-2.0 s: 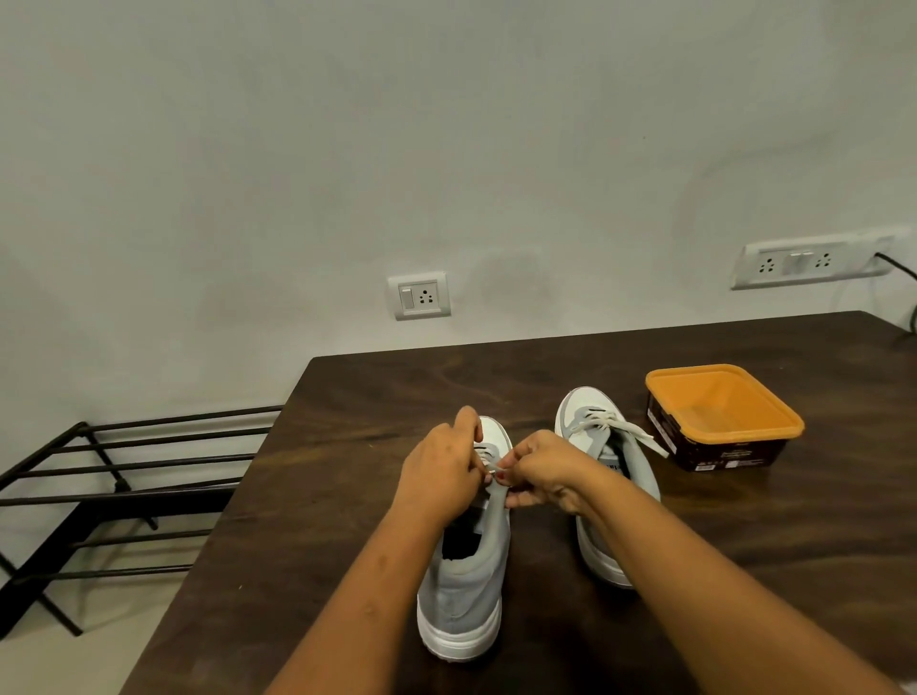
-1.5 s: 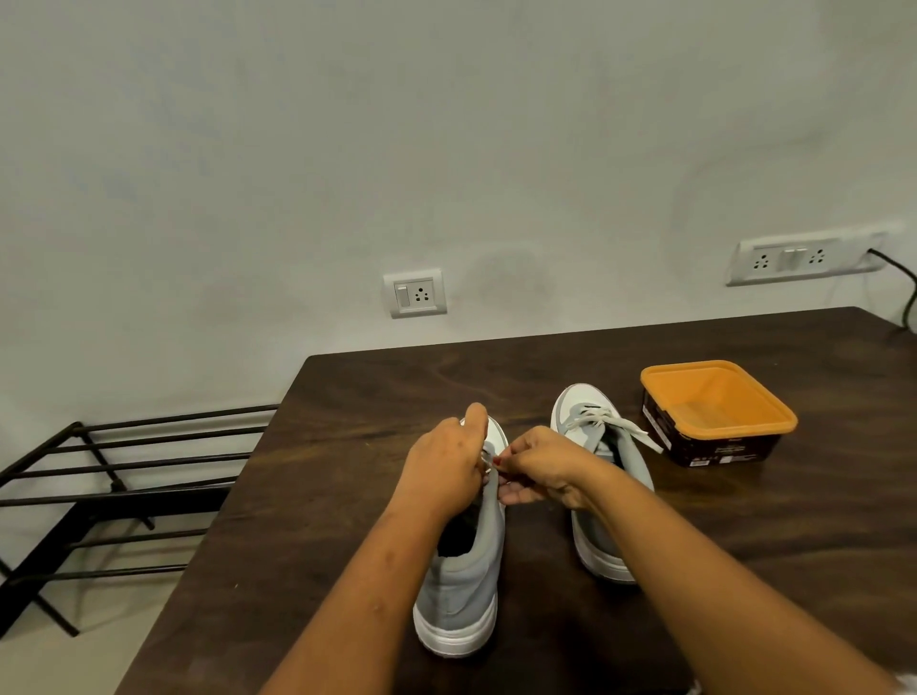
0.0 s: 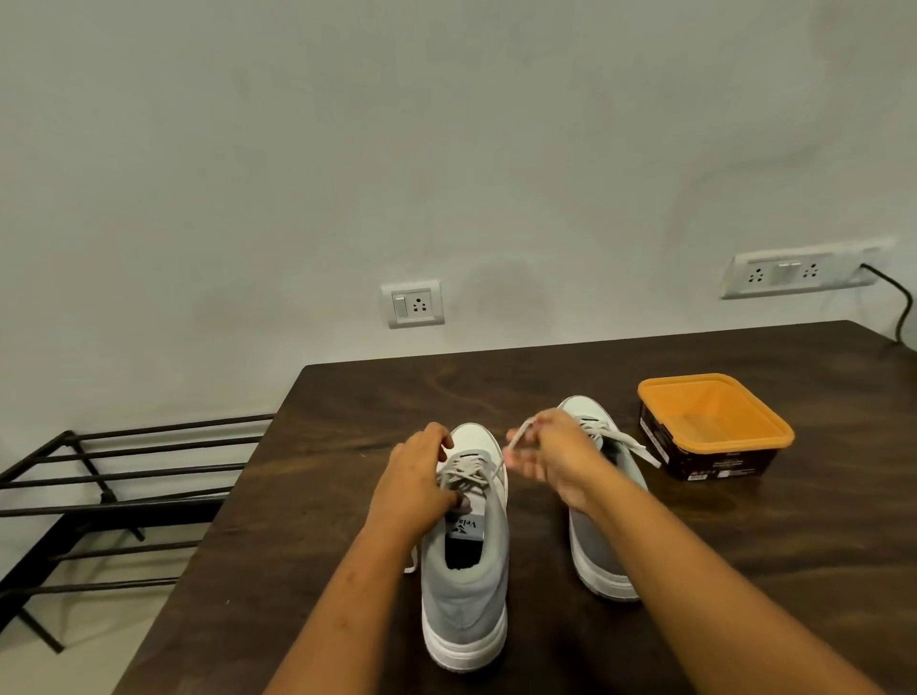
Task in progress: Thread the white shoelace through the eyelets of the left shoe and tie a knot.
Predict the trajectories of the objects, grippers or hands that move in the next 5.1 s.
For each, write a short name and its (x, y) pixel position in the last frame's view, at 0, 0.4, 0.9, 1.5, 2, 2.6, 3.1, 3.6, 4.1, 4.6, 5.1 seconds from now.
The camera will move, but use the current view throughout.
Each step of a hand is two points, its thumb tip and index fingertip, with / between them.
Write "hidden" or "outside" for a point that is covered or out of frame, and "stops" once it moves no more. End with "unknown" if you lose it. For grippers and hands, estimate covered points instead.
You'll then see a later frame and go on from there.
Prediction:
white shoelace: (470, 470) (475, 464) (471, 464) (472, 469) (472, 463) (472, 460) (455, 450) (444, 444) (465, 456) (456, 442) (458, 447)
left hand: (467, 497)/(452, 451) (464, 489)/(447, 481) (435, 478)/(444, 487) (385, 480)/(417, 481) (447, 431)/(457, 422) (465, 403)/(484, 420) (435, 400)/(464, 412) (446, 404)/(457, 431) (433, 406)/(446, 431) (437, 398)/(462, 396) (435, 400)/(461, 396)
right hand: (536, 426)/(522, 418) (519, 406)/(500, 402) (506, 470)/(505, 484) (555, 472)/(538, 490) (512, 425)/(504, 418) (488, 413)/(458, 377) (467, 476)/(458, 493) (429, 455)/(430, 453) (487, 449)/(481, 439) (468, 457)/(461, 442) (461, 467)/(463, 448)

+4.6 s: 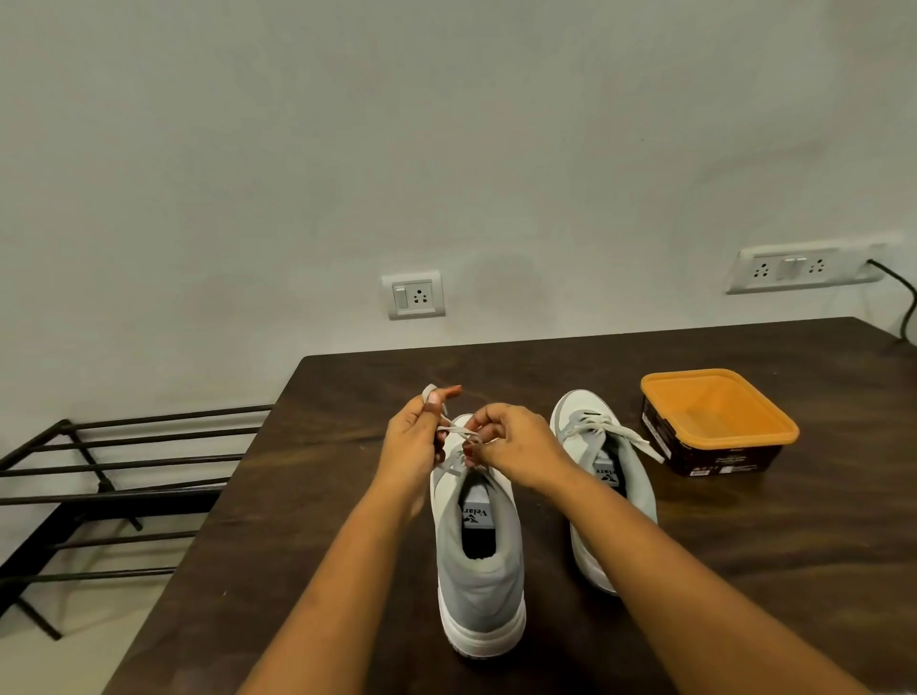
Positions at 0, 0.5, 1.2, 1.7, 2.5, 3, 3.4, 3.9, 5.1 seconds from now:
white shoelace: (457, 434) (459, 439) (475, 462) (473, 461) (470, 452) (468, 450) (467, 455) (479, 458) (471, 459)
left hand: (438, 390)/(464, 388) (437, 392)/(463, 388) (387, 476)/(382, 475) (450, 476)/(458, 477) (442, 406)/(459, 428) (462, 431)/(479, 428) (466, 438)/(465, 439) (467, 441)/(462, 445) (461, 443)/(458, 447)
right hand: (469, 450)/(462, 434) (462, 460)/(464, 441) (572, 432)/(544, 416) (497, 464)/(486, 471) (479, 409)/(470, 439) (469, 432)/(449, 428) (475, 448)/(463, 440) (488, 437)/(478, 445) (474, 437)/(456, 438)

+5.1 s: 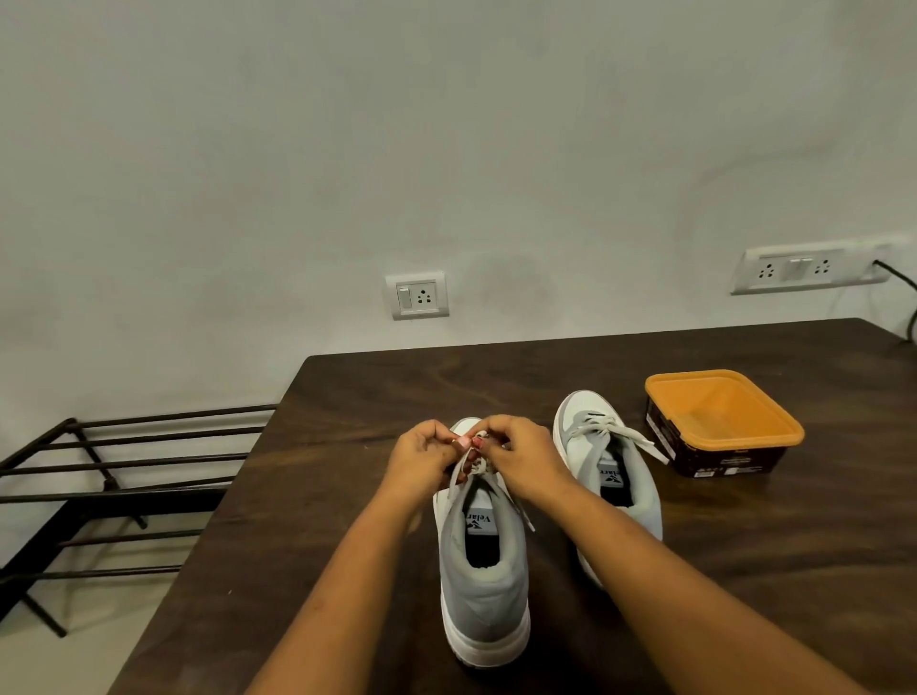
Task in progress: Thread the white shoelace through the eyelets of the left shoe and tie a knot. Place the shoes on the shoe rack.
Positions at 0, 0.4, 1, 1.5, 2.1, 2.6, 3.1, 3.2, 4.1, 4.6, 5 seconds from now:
grey and white sneaker: (481, 543) (481, 543) (481, 543) (481, 543) (481, 543) (486, 547) (496, 614) (495, 594) (447, 397) (230, 341) (131, 376)
grey and white sneaker: (612, 484) (612, 484) (612, 484) (612, 484) (612, 484) (612, 502) (666, 565) (655, 545) (517, 370) (320, 290) (207, 313)
white shoelace: (476, 460) (470, 452) (472, 461) (472, 461) (471, 461) (499, 494) (499, 494) (499, 494) (448, 347) (224, 271) (124, 307)
left hand: (466, 444)/(462, 447) (444, 435)/(442, 443) (417, 440)/(421, 449) (411, 444)/(415, 453) (420, 438)/(417, 448) (495, 476)/(503, 467) (515, 633)/(525, 600) (530, 616)/(514, 548) (473, 419)/(473, 420) (265, 362)/(263, 365) (141, 403)/(144, 399)
right hand: (478, 437)/(460, 438) (488, 433)/(468, 438) (526, 465)/(509, 471) (541, 471)/(521, 470) (507, 460)/(500, 459) (592, 490)/(583, 464) (628, 611)/(611, 547) (628, 587)/(614, 519) (499, 404)/(494, 408) (301, 331)/(303, 332) (181, 345)/(189, 347)

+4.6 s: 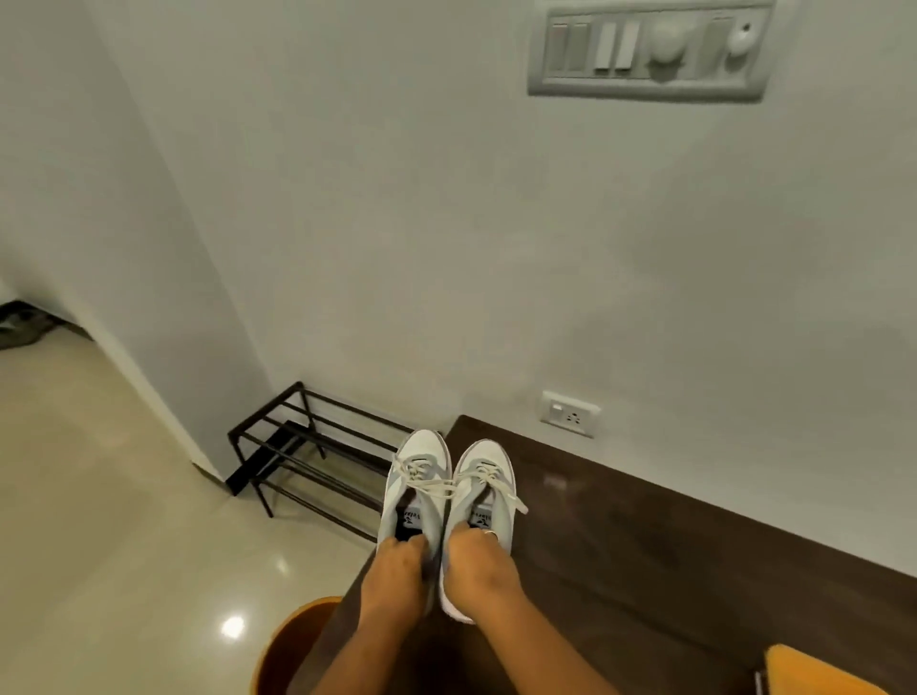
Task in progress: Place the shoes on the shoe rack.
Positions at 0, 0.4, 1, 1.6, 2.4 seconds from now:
grey and white sneaker: (411, 510) (350, 484) (348, 445) stops
grey and white sneaker: (480, 520) (405, 485) (384, 445) (387, 452) (379, 451)
white shoelace: (420, 476) (355, 446) (351, 411) (357, 419) (351, 421)
left hand: (429, 565)/(427, 559) (351, 529)/(353, 519) (347, 456)/(350, 451) (343, 494)/(344, 476) (342, 471)/(350, 451)
right hand: (458, 560)/(460, 539) (382, 509)/(385, 494) (361, 462)/(365, 453) (354, 473)/(361, 465) (350, 485)/(358, 460)

